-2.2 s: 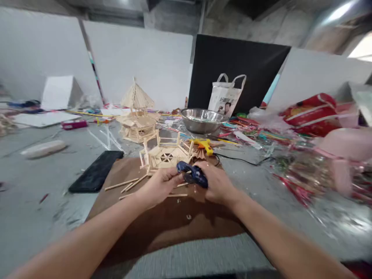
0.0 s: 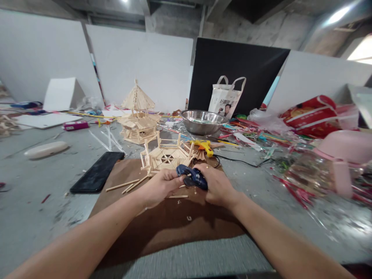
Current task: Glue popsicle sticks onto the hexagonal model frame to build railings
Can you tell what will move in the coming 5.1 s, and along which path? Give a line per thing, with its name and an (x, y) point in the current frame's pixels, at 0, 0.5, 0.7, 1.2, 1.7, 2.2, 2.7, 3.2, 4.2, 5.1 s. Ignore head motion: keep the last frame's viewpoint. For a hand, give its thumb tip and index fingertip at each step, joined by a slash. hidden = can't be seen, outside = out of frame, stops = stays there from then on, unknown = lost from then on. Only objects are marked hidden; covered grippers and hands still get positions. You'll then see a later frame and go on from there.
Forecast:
left hand: (188, 179)/(176, 190) (187, 178)/(177, 189) (187, 178)/(178, 189) (191, 177)/(192, 185) (184, 177)/(190, 177) (191, 178)/(184, 191) (185, 182)/(183, 191) (186, 176)/(186, 186) (191, 178)/(186, 190) (189, 175)/(187, 185)

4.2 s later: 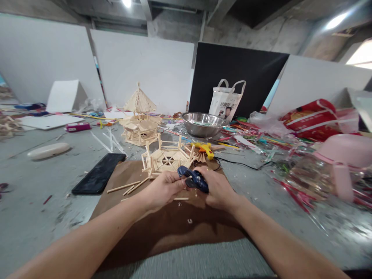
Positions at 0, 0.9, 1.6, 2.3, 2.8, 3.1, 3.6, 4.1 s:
dark blue cutting pliers: (195, 179) (194, 179) (195, 179) (195, 180) (193, 175) (195, 179) (195, 183) (209, 161)
thin wooden stick: (167, 191) (164, 193) (167, 192) (164, 195) (163, 197) (163, 198) (163, 199) (177, 175)
left hand: (192, 181)/(187, 192) (190, 178)/(188, 188) (191, 180)/(187, 192) (188, 179)/(187, 190) (188, 175)/(193, 178) (190, 179)/(185, 190) (186, 185)/(184, 193) (187, 172)/(188, 180)
right hand: (198, 189)/(192, 174) (199, 188)/(195, 179) (199, 189)/(192, 174) (198, 189)/(195, 179) (198, 186)/(193, 172) (199, 189)/(192, 173) (199, 193)/(193, 178) (207, 169)/(210, 161)

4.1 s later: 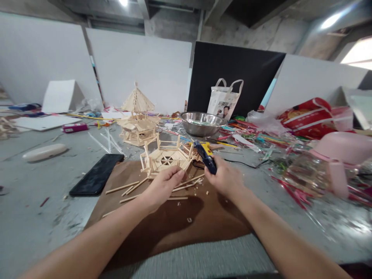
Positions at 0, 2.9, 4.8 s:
dark blue cutting pliers: (208, 160) (217, 169) (217, 169)
left hand: (186, 172)/(187, 179) (146, 142)/(143, 141) unknown

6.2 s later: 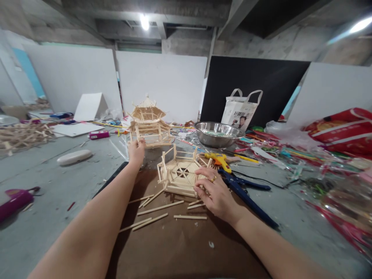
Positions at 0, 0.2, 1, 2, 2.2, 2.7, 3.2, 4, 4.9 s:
wooden pavilion model with pointed roof: (150, 124) (150, 124) (151, 124) (153, 125) (153, 125) (153, 124) (157, 128) (161, 132) (159, 133)
left hand: (142, 138)/(144, 145) (145, 139)/(147, 145) (151, 139)/(150, 140) (152, 141)/(152, 141) (154, 143)/(154, 143) (158, 147)/(157, 147) (157, 156)/(154, 154) (151, 146)/(148, 148) (173, 181)/(176, 168)
right hand: (198, 187)/(196, 188) (197, 187)/(196, 188) (198, 189)/(196, 188) (197, 188)/(196, 188) (198, 188)/(196, 189) (197, 188)/(196, 189) (197, 189)/(196, 188) (197, 188)/(196, 188) (192, 178)/(193, 178)

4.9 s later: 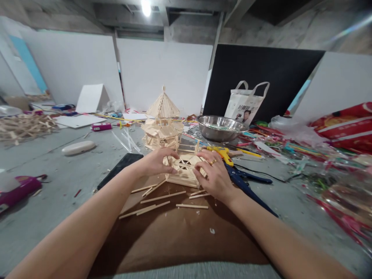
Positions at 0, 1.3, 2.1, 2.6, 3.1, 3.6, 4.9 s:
left hand: (176, 172)/(179, 159) (179, 166)/(176, 166) (179, 166)/(177, 166) (179, 166)/(176, 166) (176, 169)/(176, 164) (178, 169)/(176, 165) (181, 161)/(178, 162)

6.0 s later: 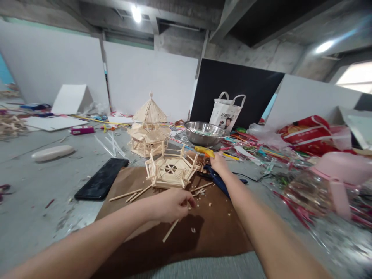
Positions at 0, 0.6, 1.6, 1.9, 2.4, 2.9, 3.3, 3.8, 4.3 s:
yellow hot glue gun: (207, 153) (224, 157) (229, 154) (231, 154) (213, 172) stops
thin wooden stick: (174, 226) (180, 208) (185, 203) (184, 197) (179, 189) (174, 184) stops
left hand: (185, 209)/(196, 210) (190, 196)/(192, 191) (196, 200)/(193, 208) (194, 193)/(191, 204) (186, 185)/(186, 194) (180, 181)/(178, 191) (181, 181)/(177, 190) stops
right hand: (211, 157)/(210, 157) (215, 164)/(215, 163) unknown

